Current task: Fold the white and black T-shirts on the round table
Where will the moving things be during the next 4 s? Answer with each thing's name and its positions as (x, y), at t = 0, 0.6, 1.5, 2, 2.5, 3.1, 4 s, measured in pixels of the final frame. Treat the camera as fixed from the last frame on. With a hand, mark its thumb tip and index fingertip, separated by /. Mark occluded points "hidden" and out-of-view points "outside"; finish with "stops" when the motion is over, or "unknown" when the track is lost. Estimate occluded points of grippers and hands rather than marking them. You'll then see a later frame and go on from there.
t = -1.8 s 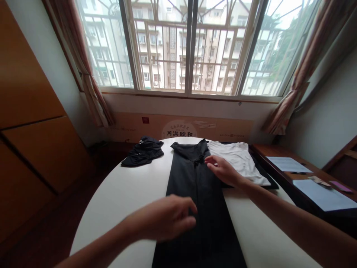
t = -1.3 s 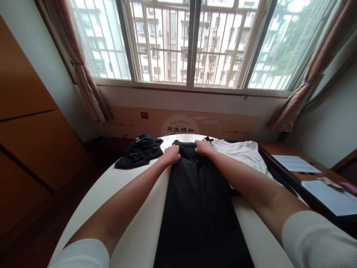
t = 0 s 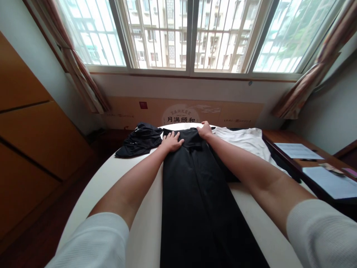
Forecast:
plain black T-shirt: (195, 186) (196, 188) (197, 187) (197, 187) (197, 187) (192, 183) (194, 206)
left hand: (185, 139)/(179, 132) (184, 137)/(177, 132) (192, 139)/(188, 134) (206, 136)/(201, 131) (216, 234)/(208, 228) (175, 172)/(178, 176) outside/(183, 241)
right hand: (197, 129)/(200, 124) (198, 137)/(194, 130) (185, 265)/(171, 247) unknown

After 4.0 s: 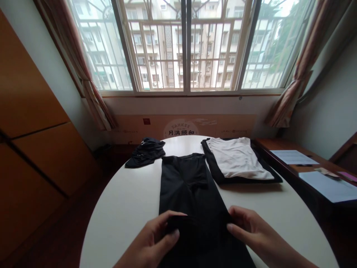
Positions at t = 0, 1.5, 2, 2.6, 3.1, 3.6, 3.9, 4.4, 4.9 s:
plain black T-shirt: (192, 205) (192, 186) (192, 188) (189, 201) (192, 211) (188, 209) (191, 205) (273, 165) (248, 153)
left hand: (179, 230)/(183, 222) (168, 160)/(164, 157) (174, 162)/(172, 154) (187, 187)/(187, 174) (181, 204)/(178, 187) unknown
right hand: (227, 226)/(222, 222) (201, 152)/(200, 152) (193, 155)/(193, 145) (189, 190)/(188, 175) (197, 186)/(197, 167) (192, 176)/(200, 171) (202, 179)/(202, 174) (263, 140)/(254, 139) (244, 132)/(243, 131)

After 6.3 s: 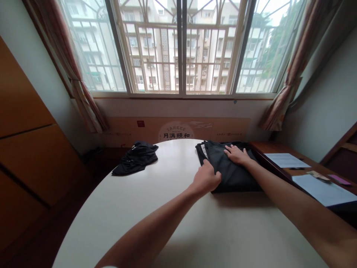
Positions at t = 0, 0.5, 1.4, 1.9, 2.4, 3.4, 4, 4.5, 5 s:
plain black T-shirt: (234, 170) (244, 168) stops
black T-shirt with white lettering: (136, 159) (136, 159) (137, 156) (152, 168) (187, 193) (191, 191) (196, 208) (205, 216) (201, 189)
left hand: (219, 171)/(212, 164) (223, 160)/(214, 152) (152, 160)/(148, 155) (174, 165)/(175, 168) (194, 194)/(190, 168) (186, 154)/(187, 157) (201, 186)/(211, 177) (209, 178)/(212, 179) (171, 157)/(165, 153)
right hand: (224, 149)/(225, 145) (233, 146)/(234, 144) (221, 158)/(224, 152) (212, 165)/(210, 159) (207, 166)/(206, 169) (209, 160)/(211, 173) (219, 201)/(215, 197) unknown

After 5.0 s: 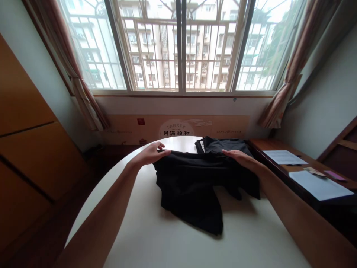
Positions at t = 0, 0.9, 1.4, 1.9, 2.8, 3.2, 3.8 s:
black T-shirt with white lettering: (198, 182) (195, 186) (187, 175) (186, 183) (191, 189) (184, 190) (184, 190)
right hand: (221, 153)/(222, 162) (232, 159)/(230, 158) (218, 146)/(220, 153) (195, 155)/(198, 156) (207, 184)/(213, 189) (197, 215)/(187, 212) (214, 167)/(212, 170)

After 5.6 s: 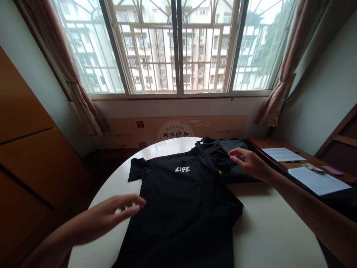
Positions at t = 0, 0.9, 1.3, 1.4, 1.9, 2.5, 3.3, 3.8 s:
black T-shirt with white lettering: (181, 205) (180, 201) (183, 201) (183, 202) (180, 202) (181, 203) (180, 202) (179, 196)
left hand: (142, 199)/(147, 196) (162, 160)/(149, 156) (169, 153)/(169, 152) (168, 154)/(169, 153) (169, 146)/(166, 147) (171, 143)/(171, 144) (167, 147)/(167, 148) unknown
right hand: (230, 157)/(228, 156) (221, 143)/(221, 141) (199, 146)/(199, 146) (194, 152)/(195, 151) (186, 154)/(190, 154) (194, 149)/(193, 146) (192, 145)/(191, 145) (191, 138)/(192, 135)

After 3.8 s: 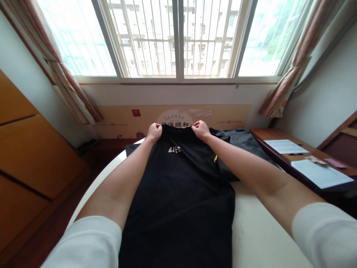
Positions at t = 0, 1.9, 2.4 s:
right hand: (193, 128)/(193, 124) outside unknown

